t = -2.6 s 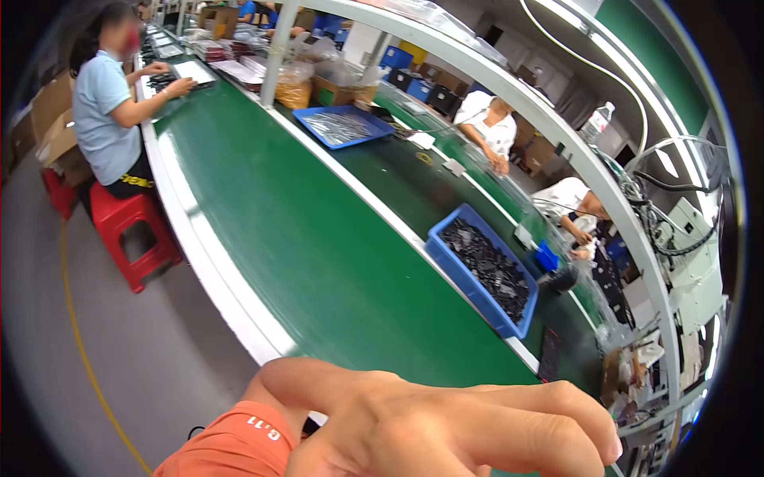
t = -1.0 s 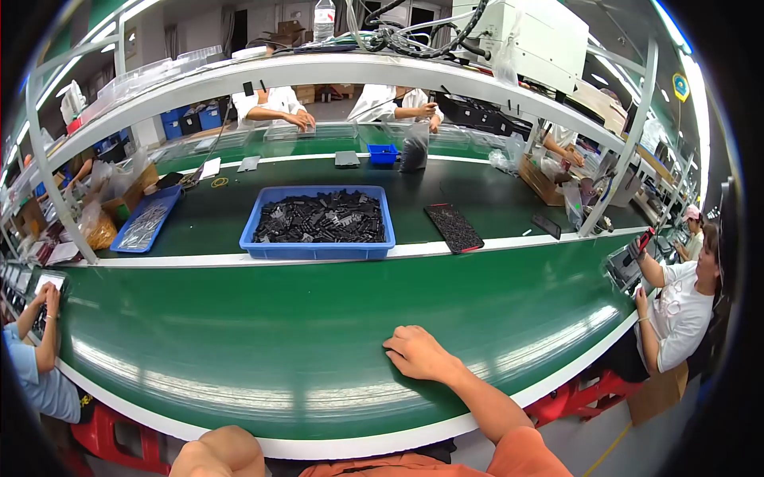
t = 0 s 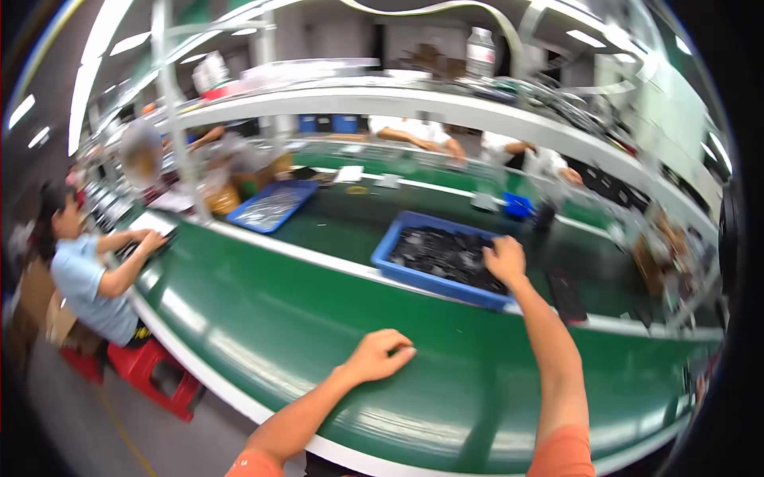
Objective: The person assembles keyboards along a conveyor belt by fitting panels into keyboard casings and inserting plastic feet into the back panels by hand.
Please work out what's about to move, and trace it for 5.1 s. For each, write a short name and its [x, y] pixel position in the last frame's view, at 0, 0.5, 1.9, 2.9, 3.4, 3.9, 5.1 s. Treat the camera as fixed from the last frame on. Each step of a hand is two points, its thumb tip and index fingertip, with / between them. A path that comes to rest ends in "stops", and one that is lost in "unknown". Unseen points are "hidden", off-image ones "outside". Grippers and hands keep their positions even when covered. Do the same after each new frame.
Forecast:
left hand: [408, 351]/[408, 348] [407, 355]/[407, 352] [411, 379]/[415, 372] [415, 394]/[420, 387] [415, 395]/[420, 388] [415, 398]/[420, 391] [417, 401]/[419, 396]
right hand: [489, 252]/[497, 251] [454, 236]/[469, 236] [429, 242]/[442, 238] [412, 265]/[427, 250] [419, 262]/[440, 245] [419, 263]/[439, 247] [408, 267]/[425, 254]

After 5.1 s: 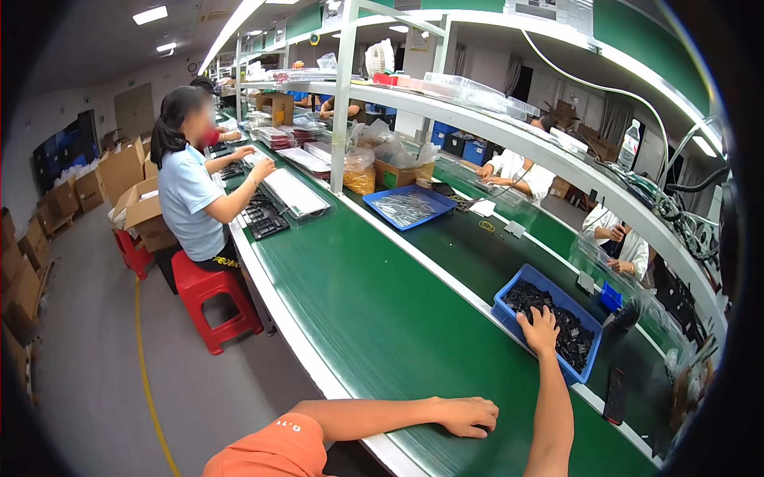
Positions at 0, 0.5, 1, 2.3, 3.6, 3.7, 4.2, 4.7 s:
left hand: [482, 434]/[484, 430] [485, 422]/[489, 418] [483, 370]/[485, 366] [530, 309]/[527, 303] [549, 331]/[534, 309] [548, 328]/[534, 310] [538, 314]/[525, 310] [548, 322]/[533, 305]
right hand: [520, 316]/[534, 310] [516, 323]/[533, 311] [515, 328]/[538, 313] [523, 324]/[541, 308] [563, 331]/[577, 334] [561, 333]/[575, 335] [554, 338]/[561, 337] [565, 327]/[580, 329]

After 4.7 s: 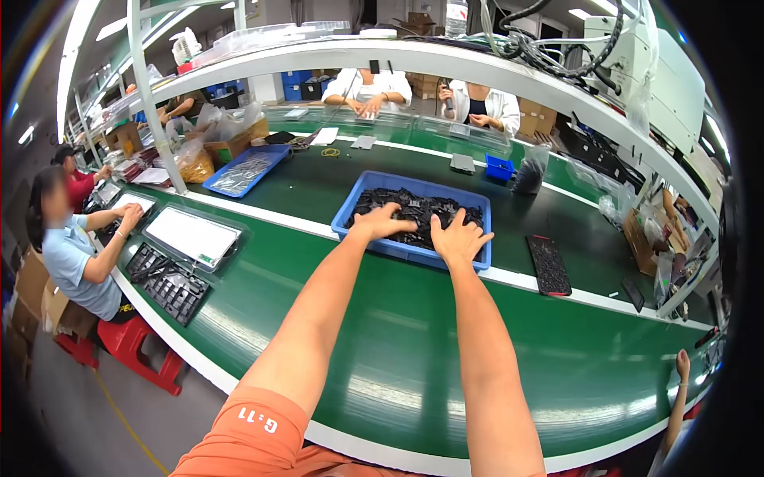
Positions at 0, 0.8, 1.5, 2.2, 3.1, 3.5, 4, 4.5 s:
black keyboard back panel with cable: [167, 284] [167, 284] [167, 284] [167, 284] [167, 284] [167, 284] [167, 284] [167, 301]
left hand: [410, 220]/[391, 209] [387, 206]/[378, 219] [386, 212]/[373, 218] [365, 199]/[367, 202] [241, 465]/[261, 464] [123, 419]/[128, 423] [72, 436]/[72, 441] [131, 343]/[142, 332]
right hand: [434, 218]/[457, 213] [423, 222]/[431, 218] [421, 220]/[429, 221] [418, 220]/[432, 222] [421, 225]/[435, 225] [409, 214]/[422, 210] [247, 343]/[233, 328] [203, 376]/[198, 355]

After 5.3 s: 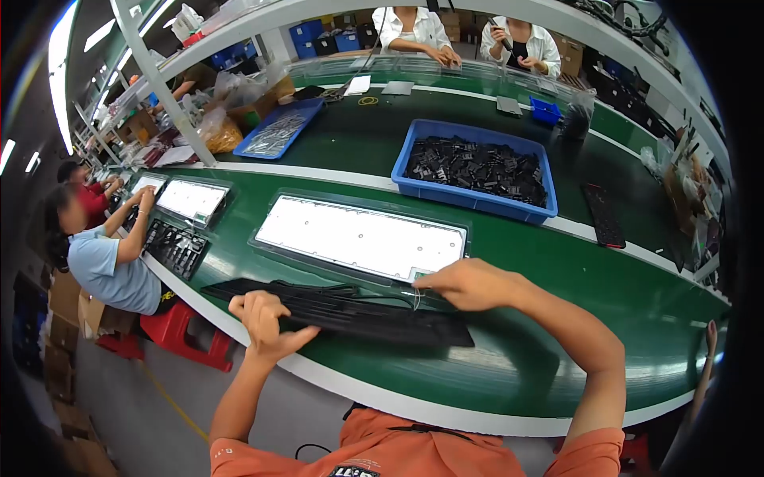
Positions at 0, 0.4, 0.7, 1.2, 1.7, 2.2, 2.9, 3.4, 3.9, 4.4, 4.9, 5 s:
black keyboard back panel with cable: [340, 315] [391, 254] [400, 240] [430, 255] [566, 279] stops
small black plastic foot: hidden hidden hidden hidden hidden hidden [416, 277] [417, 278] [447, 281] [478, 283] [487, 289] [489, 291]
small black plastic foot: hidden hidden hidden hidden hidden hidden [574, 268] [578, 299] [624, 307] stops
left hand: [316, 312]/[285, 309] [348, 233]/[325, 214] [382, 223]/[366, 203] [400, 235]/[388, 214] [447, 172]/[438, 173] [424, 141]/[424, 140] [373, 290]/[380, 276] [376, 296]/[385, 284] [390, 302]/[405, 294] [423, 293]/[435, 290] [446, 300]/[460, 298] [441, 303]/[455, 299]
right hand: [444, 287]/[430, 284] [471, 271]/[455, 270] [494, 258]/[495, 234] [503, 271]/[502, 259] [512, 190]/[514, 192] [528, 177]/[529, 179] [533, 279]/[533, 270] [568, 330]/[566, 324] [589, 313]/[588, 314] [605, 229]/[606, 230] [614, 223]/[612, 223] [611, 220]/[609, 221]

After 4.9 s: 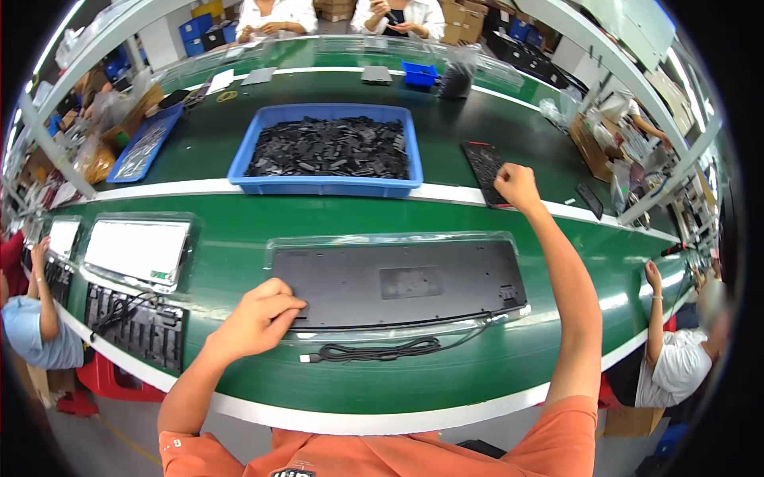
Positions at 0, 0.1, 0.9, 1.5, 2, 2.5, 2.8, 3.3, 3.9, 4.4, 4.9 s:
black keyboard back panel with cable: [135, 327] [135, 327] [135, 327] [156, 329] [154, 329] [149, 322] [177, 269] [214, 253] [257, 266] stops
left hand: [293, 312]/[306, 307] [287, 316]/[300, 310] [181, 355]/[184, 342] [141, 360]/[131, 341] [128, 339]/[115, 328] [128, 323]/[103, 319] [144, 253]/[122, 236] [202, 239]/[197, 212] [268, 169]/[259, 168] [256, 152]/[261, 152] [236, 158]/[233, 162]
right hand: [504, 182]/[503, 183] [500, 181]/[498, 181] [466, 185]/[464, 187] [323, 286]/[319, 285] [288, 276]/[275, 269] [225, 295]/[211, 296] [240, 279]/[227, 285] [274, 280]/[266, 263] [333, 162]/[341, 162] [343, 141]/[349, 147] [277, 239]/[274, 234]

